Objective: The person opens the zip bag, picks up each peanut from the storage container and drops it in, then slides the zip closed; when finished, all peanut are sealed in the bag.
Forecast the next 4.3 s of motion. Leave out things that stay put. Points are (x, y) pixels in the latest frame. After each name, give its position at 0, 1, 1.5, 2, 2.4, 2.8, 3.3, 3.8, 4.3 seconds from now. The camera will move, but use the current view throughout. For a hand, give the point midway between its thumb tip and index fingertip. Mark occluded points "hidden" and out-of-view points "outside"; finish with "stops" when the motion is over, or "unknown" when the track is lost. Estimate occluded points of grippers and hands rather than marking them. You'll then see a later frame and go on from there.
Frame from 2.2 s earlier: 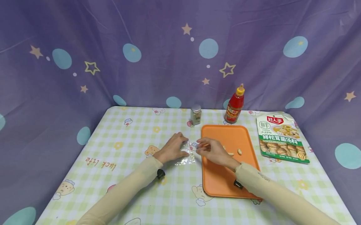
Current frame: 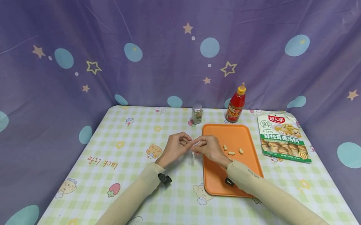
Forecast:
small clear zip bag: (192, 153) (190, 152) (193, 150) (192, 152) (193, 146) (193, 146) (190, 147) (185, 146) (183, 146)
right hand: (187, 146) (189, 145) (194, 144) (193, 144) (194, 142) (193, 141) (193, 142) (195, 141) (190, 143)

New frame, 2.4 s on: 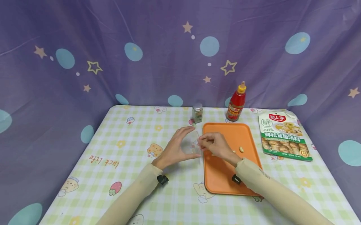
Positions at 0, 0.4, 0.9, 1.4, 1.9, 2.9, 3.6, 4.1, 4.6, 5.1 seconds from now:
small clear zip bag: (193, 145) (193, 145) (190, 145) (185, 145) (184, 145) (184, 145) stops
right hand: (194, 141) (193, 140) (194, 140) (195, 140) (190, 141) (193, 138) (213, 136) (229, 138) (235, 147) (234, 150)

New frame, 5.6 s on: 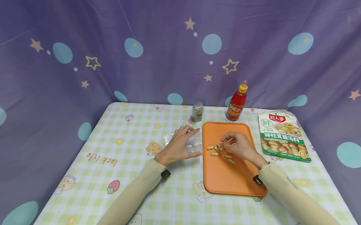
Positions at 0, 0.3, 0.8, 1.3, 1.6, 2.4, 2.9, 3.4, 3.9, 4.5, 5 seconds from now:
peanut in shell: (222, 144) (211, 142) (203, 143) hidden hidden hidden hidden hidden hidden hidden hidden
peanut in shell: (232, 151) (232, 151) (232, 151) (232, 151) (232, 151) (232, 151) (230, 151) (228, 146) (216, 143) (201, 142) (200, 143)
right hand: (217, 143) (206, 141) (197, 142) (198, 140) (207, 139) (227, 149) (226, 152) (225, 147) (212, 143) (196, 144) (195, 144)

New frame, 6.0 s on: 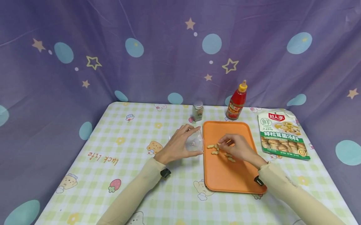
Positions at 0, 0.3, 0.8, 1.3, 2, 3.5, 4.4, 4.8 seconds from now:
peanut in shell: (228, 155) (228, 155) (227, 155) (228, 151) (226, 151) (201, 142) hidden hidden
right hand: (215, 145) (220, 150) (224, 152) (225, 152) (223, 152) (197, 144) (199, 145) (209, 149)

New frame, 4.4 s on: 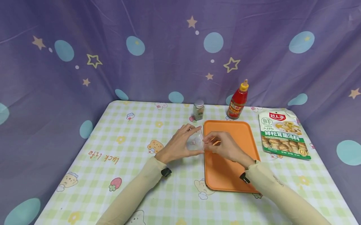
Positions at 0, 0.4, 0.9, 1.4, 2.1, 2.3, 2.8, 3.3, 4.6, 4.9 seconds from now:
peanut in shell: (232, 159) (232, 159) (232, 159) (231, 158) (227, 156) (225, 153) (213, 146) (202, 141) hidden hidden
right hand: (200, 144) (210, 148) (223, 154) (227, 159) (223, 157) (220, 155) (209, 148) (198, 142) (203, 144) (210, 142)

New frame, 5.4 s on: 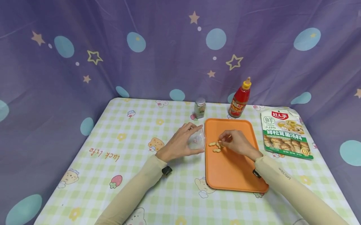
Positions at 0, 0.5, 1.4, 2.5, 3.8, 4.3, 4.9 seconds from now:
peanut in shell: (220, 142) (220, 141) (217, 139) (201, 140) hidden hidden hidden
right hand: (216, 141) (216, 142) (213, 141) (198, 141) (221, 137) (224, 141) (220, 141)

